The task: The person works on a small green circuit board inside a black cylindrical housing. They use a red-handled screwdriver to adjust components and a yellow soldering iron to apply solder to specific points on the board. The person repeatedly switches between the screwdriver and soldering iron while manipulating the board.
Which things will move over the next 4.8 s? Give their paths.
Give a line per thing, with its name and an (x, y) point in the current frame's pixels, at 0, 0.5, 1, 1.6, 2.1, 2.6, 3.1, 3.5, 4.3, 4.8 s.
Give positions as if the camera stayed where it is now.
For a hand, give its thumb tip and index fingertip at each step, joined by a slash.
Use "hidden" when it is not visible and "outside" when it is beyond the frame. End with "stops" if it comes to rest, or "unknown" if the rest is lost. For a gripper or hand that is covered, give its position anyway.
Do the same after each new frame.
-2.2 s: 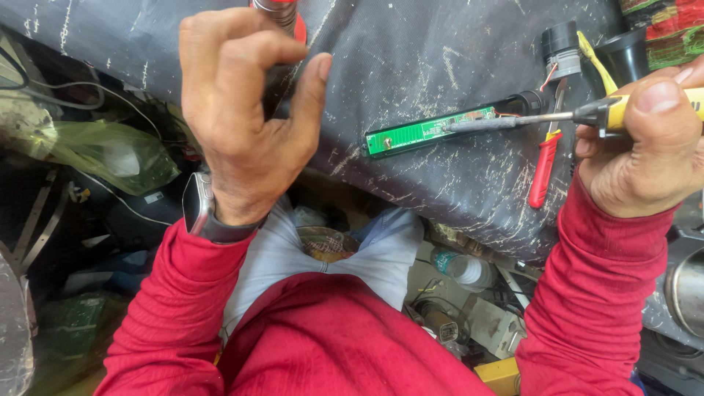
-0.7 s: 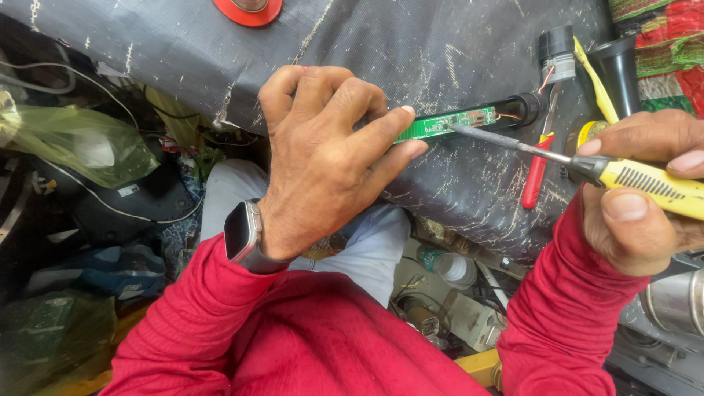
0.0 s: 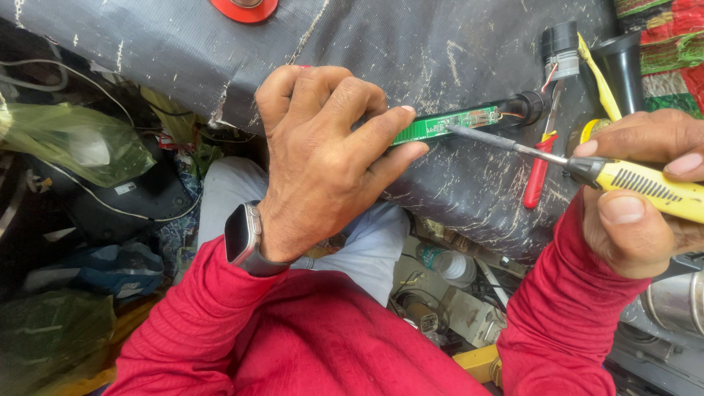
yellow soldering iron: (600, 174) (586, 181) (574, 198) (572, 207) stops
black cylindrical housing with green circuit board: (449, 123) (458, 116) (467, 109) stops
right hand: (615, 196)/(668, 169) (598, 194)/(663, 172) (583, 215)/(649, 181) (573, 232)/(636, 194) (573, 233)/(633, 193) (576, 235)/(636, 193) (578, 235)/(638, 194) (576, 231)/(632, 190) (579, 241)/(629, 197) (576, 238)/(636, 195)

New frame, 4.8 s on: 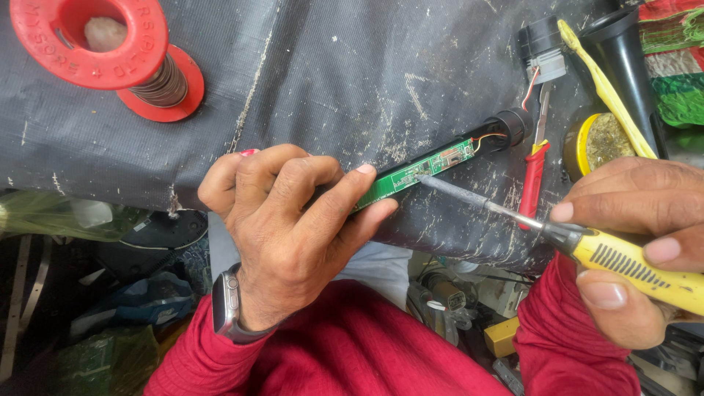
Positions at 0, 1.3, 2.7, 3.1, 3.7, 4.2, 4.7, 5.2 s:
yellow soldering iron: (579, 243) (579, 242) (580, 241) (579, 241) (580, 241) (592, 235) (583, 234) (583, 234)
right hand: (584, 269)/(652, 236) (585, 269)/(655, 238) (586, 268)/(642, 236) (587, 268)/(658, 236) (589, 269)/(655, 235) (608, 266)/(670, 217) (597, 258)/(661, 216) (593, 261)/(652, 216)

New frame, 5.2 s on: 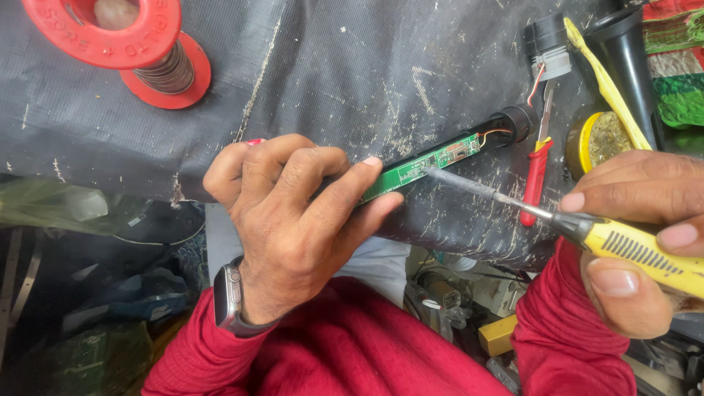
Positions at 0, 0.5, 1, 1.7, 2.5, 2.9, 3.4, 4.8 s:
right hand: (599, 260)/(661, 215) (596, 260)/(653, 222) (594, 260)/(649, 225) (607, 264)/(667, 221) (587, 261)/(651, 229) stops

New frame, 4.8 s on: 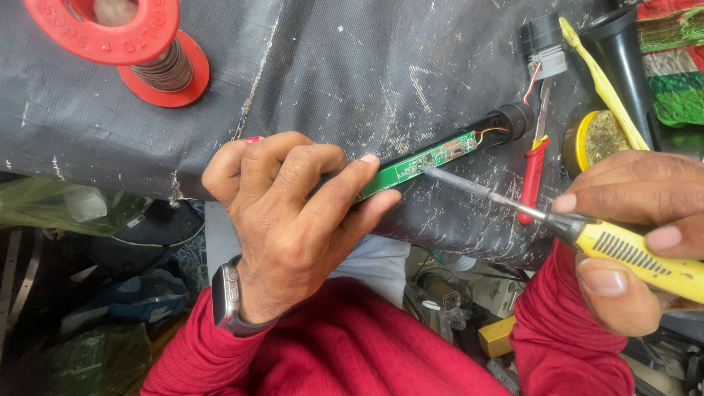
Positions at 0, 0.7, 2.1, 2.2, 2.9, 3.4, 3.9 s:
yellow soldering iron: (580, 233) (580, 232) (580, 232) (581, 232) (630, 233) (590, 224) (590, 226)
right hand: (585, 255)/(650, 224) (586, 257)/(640, 224) (588, 260)/(644, 225) (588, 257)/(644, 224) (612, 255)/(679, 213) (609, 248)/(667, 209) (607, 250)/(664, 211)

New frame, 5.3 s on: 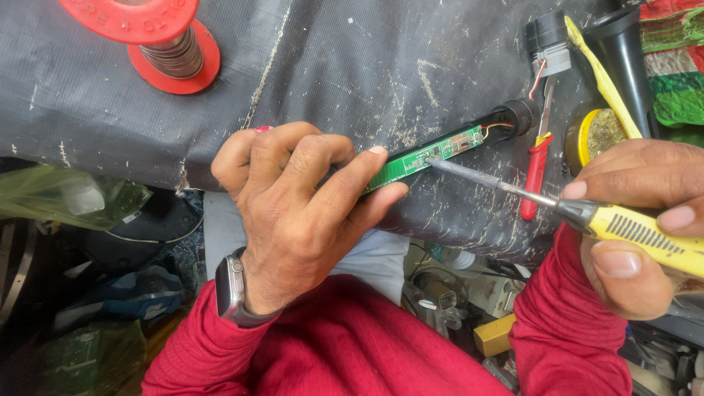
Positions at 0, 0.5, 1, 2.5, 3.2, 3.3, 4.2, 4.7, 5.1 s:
yellow soldering iron: (593, 218) (589, 222) hidden (610, 324) (649, 333) stops
red-handled blade tool: (541, 146) (541, 146) (541, 146) (541, 146) (541, 146) (541, 146) (557, 146) (602, 187) (645, 193)
black cylindrical housing with green circuit board: (443, 148) (442, 150) (438, 159) (462, 166) (471, 166) (471, 165) (479, 169) (474, 164) (467, 160)
left hand: (398, 182)/(378, 154) (397, 183)/(378, 153) (388, 188)/(371, 161) (401, 204)/(400, 179) (411, 199)/(404, 172) (408, 198)/(401, 172) (416, 199)/(410, 173) (413, 197)/(408, 171) (407, 189)/(401, 164)

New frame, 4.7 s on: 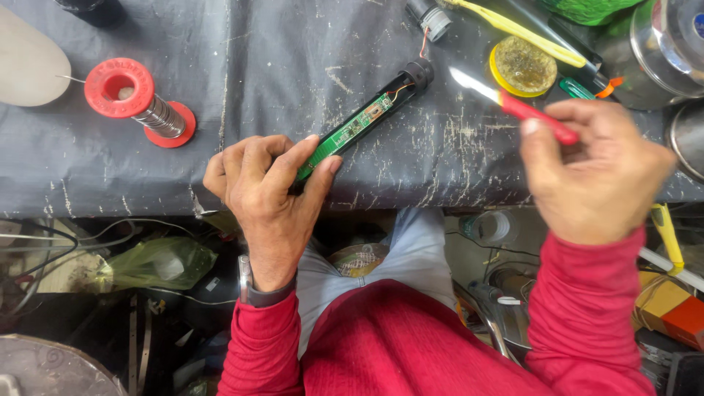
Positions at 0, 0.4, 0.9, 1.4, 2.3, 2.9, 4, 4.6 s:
red-handled blade tool: (515, 107) (559, 96) (639, 62) (624, 60) (612, 42) (603, 44) (404, 206) (393, 199)
black cylindrical housing with green circuit board: (360, 122) (352, 121) (364, 119) (360, 117) (362, 121) (363, 119) (329, 130) (326, 130)
left hand: (335, 160)/(313, 141) (327, 156)/(306, 138) (338, 157)/(320, 138) (332, 159)/(315, 140) (335, 160)/(316, 142) (334, 159)/(316, 142) (316, 163)/(290, 148) (315, 163)/(289, 148)
right hand: (539, 129)/(555, 121) (526, 108)/(533, 106) (599, 53)/(608, 47) (576, 56)/(606, 44) (569, 46)/(599, 33) (563, 46)/(586, 35) (373, 189)/(377, 196) (360, 182)/(352, 187)

